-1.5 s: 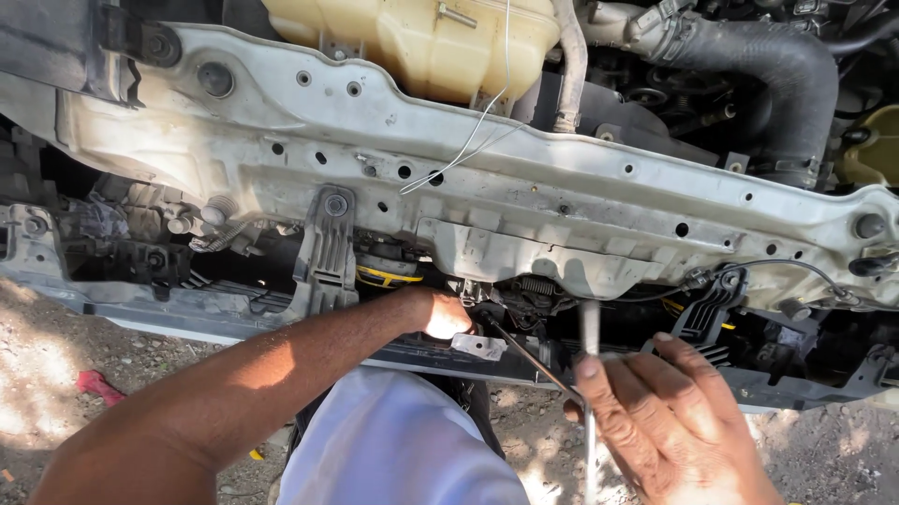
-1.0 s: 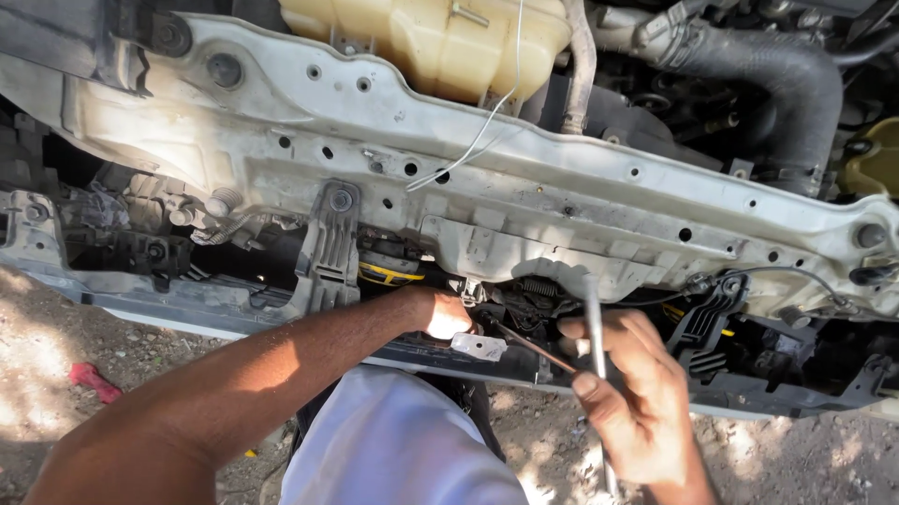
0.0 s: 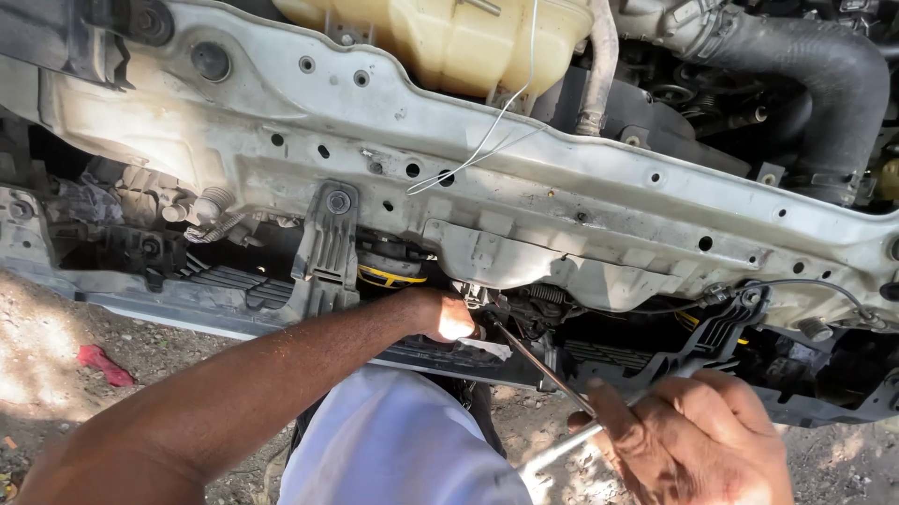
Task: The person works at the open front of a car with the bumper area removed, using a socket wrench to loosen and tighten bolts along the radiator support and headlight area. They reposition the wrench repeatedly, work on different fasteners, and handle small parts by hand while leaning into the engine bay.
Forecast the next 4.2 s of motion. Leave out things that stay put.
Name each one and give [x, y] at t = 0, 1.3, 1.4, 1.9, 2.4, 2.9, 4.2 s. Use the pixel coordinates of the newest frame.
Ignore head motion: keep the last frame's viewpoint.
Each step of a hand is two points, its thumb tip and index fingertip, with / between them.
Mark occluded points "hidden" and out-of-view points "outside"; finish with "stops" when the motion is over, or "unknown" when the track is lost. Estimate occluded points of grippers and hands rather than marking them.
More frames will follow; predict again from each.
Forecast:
metal T-handle socket wrench: [587, 415] [614, 395] [613, 390] [587, 389] [610, 377] [574, 370] [598, 355]
left hand: [452, 337]/[461, 341] [536, 409]/[522, 367] [535, 390]/[528, 350] [546, 363]/[539, 348] [542, 344]/[544, 335] [523, 332]/[522, 334] [523, 335]/[527, 327]
right hand: [608, 408]/[603, 387] [651, 397]/[605, 375] [649, 404]/[608, 377] [604, 487]/[669, 440] [613, 381]/[631, 405] [597, 441]/[634, 428] [584, 409]/[616, 373]

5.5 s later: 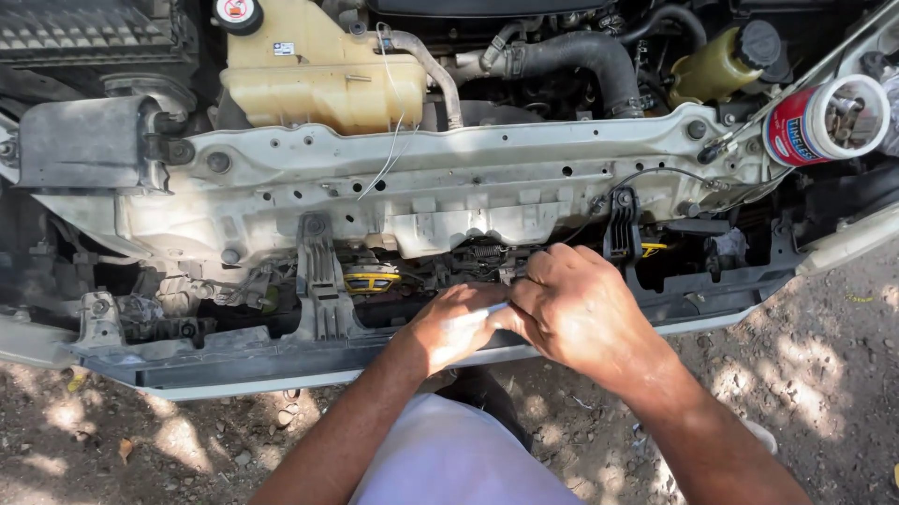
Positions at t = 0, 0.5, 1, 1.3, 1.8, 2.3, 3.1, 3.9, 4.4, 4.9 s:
metal T-handle socket wrench: [503, 307] [515, 315] [507, 290] [506, 293] [502, 303] [514, 316] [508, 299] [504, 315] [502, 286] [514, 301]
left hand: [500, 320]/[514, 305] [494, 313]/[498, 309] [478, 306]/[485, 305] [489, 308]/[504, 295] [527, 359]/[490, 284] [527, 363]/[512, 318] [516, 246]/[511, 300] [421, 284]/[429, 273] [479, 299]/[478, 272] [505, 404]/[491, 318]
right hand: [492, 319]/[515, 299] [509, 253]/[514, 228] [547, 323]/[539, 269] [509, 310]/[509, 270] [492, 277]/[473, 248] [498, 261]/[509, 263] [501, 383]/[512, 334] [502, 329]/[540, 323] [499, 296]/[489, 268] [510, 267]/[519, 207]

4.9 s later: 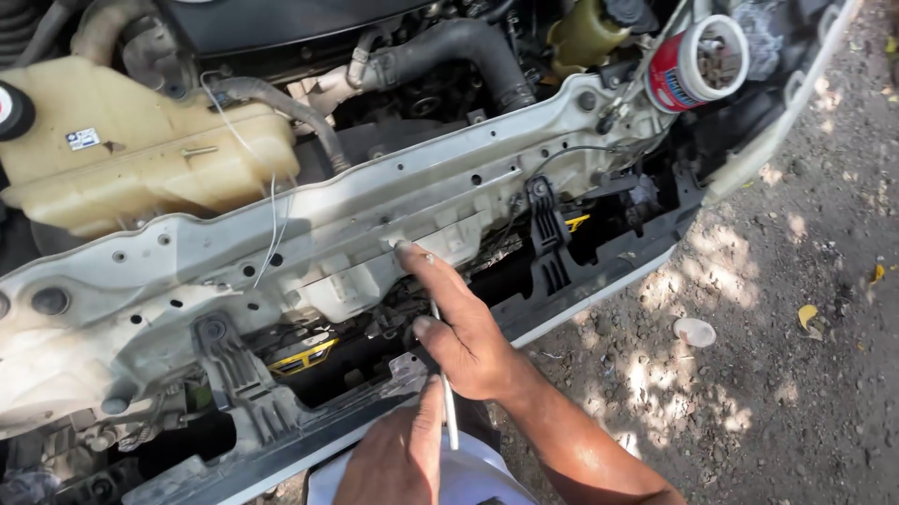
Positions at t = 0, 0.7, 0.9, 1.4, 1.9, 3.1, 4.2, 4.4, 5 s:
metal T-handle socket wrench: [442, 358] [433, 341] [449, 334] [443, 362] [428, 348] [419, 338] [432, 348] [410, 345] [410, 351]
left hand: [470, 467]/[426, 381] [393, 326]/[427, 328] [401, 285]/[434, 324] [432, 299]/[450, 310] [448, 361]/[447, 351] [419, 364]/[423, 346] [426, 366]/[425, 353] [424, 352]/[421, 352] [432, 380]/[421, 337]
right hand: [426, 326]/[413, 260] [443, 353]/[469, 339] [436, 360]/[483, 354] [437, 397]/[399, 370] [420, 374]/[436, 349] [487, 331]/[507, 338] [427, 260]/[437, 272] [460, 315]/[482, 322] [392, 417]/[373, 382]

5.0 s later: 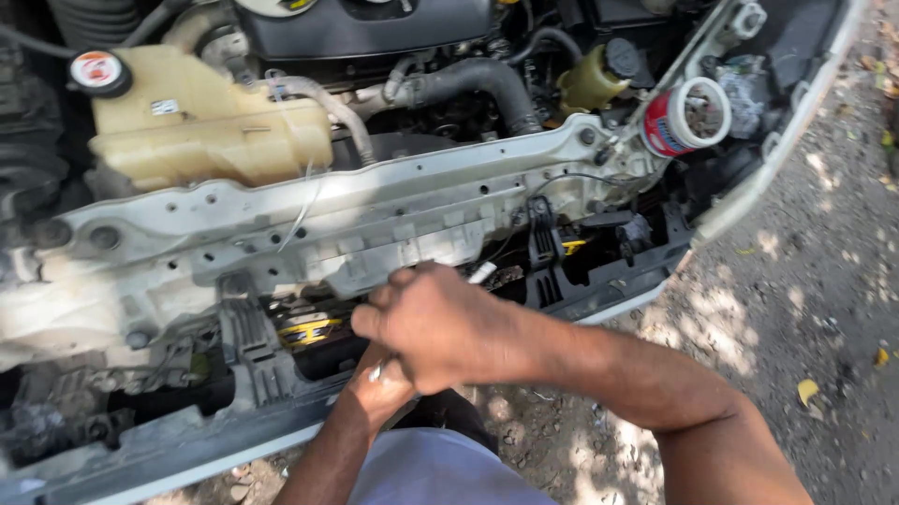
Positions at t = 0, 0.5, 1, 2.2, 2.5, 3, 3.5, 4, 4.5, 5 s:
metal T-handle socket wrench: [428, 320] [424, 344] [420, 350] [460, 362] [442, 350] [444, 335] [443, 350] [458, 361] [403, 315] [426, 313]
left hand: [444, 354]/[438, 314] [458, 394]/[417, 338] [413, 355]/[433, 352] [387, 377]/[385, 367] [394, 388]/[388, 374] [397, 402]/[390, 381] [401, 408]/[395, 363] [439, 351]/[429, 342] [435, 333]/[436, 329] [429, 322]/[425, 318]
right hand: [407, 369]/[395, 334] [391, 273]/[384, 273] [447, 340]/[444, 324] [464, 380]/[498, 371] [446, 380]/[420, 360] [427, 339]/[435, 294] [449, 328]/[453, 332] [421, 366]/[447, 315] [404, 324]/[450, 319] [412, 267]/[400, 285]

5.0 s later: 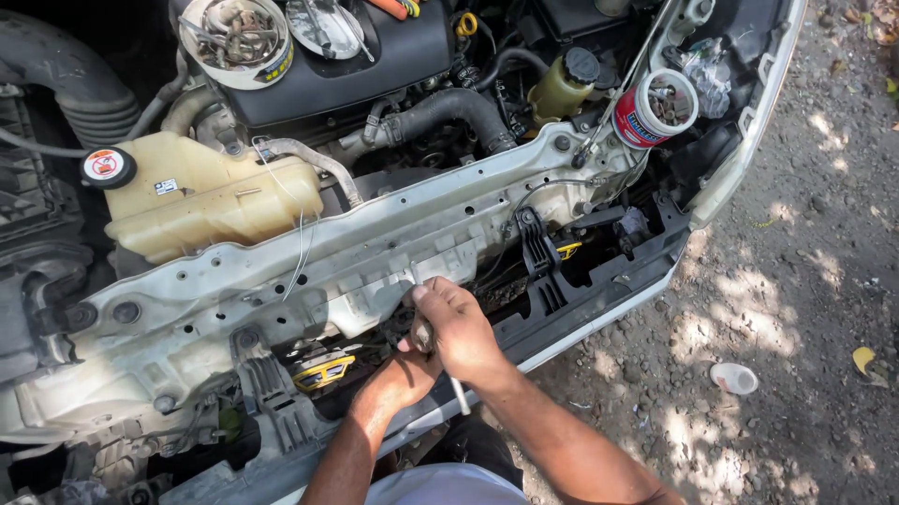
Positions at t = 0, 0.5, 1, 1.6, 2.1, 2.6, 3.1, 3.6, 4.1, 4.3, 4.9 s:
metal T-handle socket wrench: [437, 341] [439, 349] [412, 333] [444, 341] [437, 354] [443, 328] [440, 340] [429, 354] [454, 330] [443, 333] [451, 343]
right hand: [415, 294]/[407, 312] [453, 358]/[419, 337] [415, 360]/[436, 348] [423, 313]/[432, 266] [426, 377]/[414, 333] [419, 319]/[437, 322] [428, 307]/[414, 284] [423, 366]/[434, 325] [411, 317]/[448, 330] [403, 315]/[435, 329] [425, 346]/[415, 329]

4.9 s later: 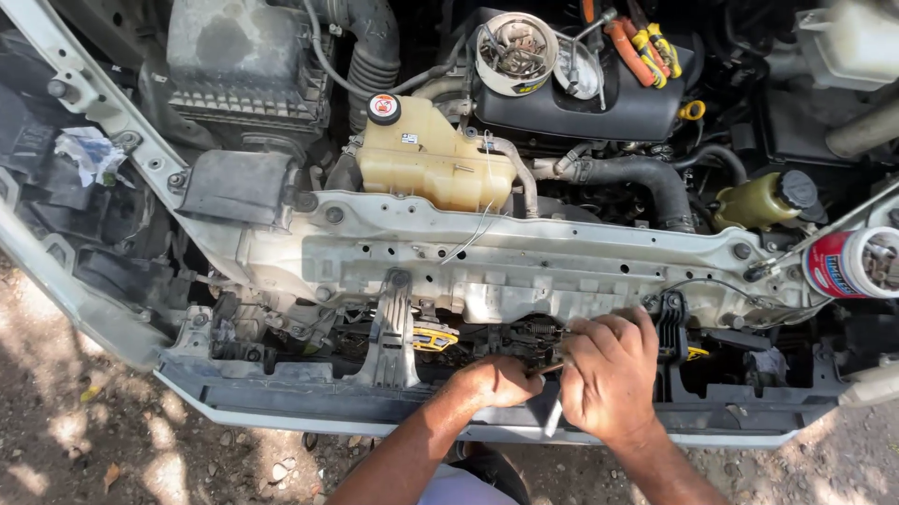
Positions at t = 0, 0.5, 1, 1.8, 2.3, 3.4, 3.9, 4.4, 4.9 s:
metal T-handle socket wrench: [562, 372] [555, 362] [549, 352] [552, 367] [546, 354] [561, 357] [545, 364] [534, 341] [539, 352]
left hand: [537, 384]/[530, 386] [535, 384]/[525, 385] [537, 380]/[536, 372] [538, 375]/[539, 372] [534, 374]/[532, 368] [537, 370]/[530, 372] [532, 389]/[521, 378] [534, 405]/[515, 380] [525, 370]/[520, 377]
right hand: [562, 364]/[559, 345] [555, 387]/[563, 342] [541, 334]/[564, 348] [553, 361]/[552, 324] [553, 363]/[577, 333] [572, 329]/[581, 295] [556, 387]/[551, 348] [539, 344]/[566, 349] [527, 327]/[522, 289]

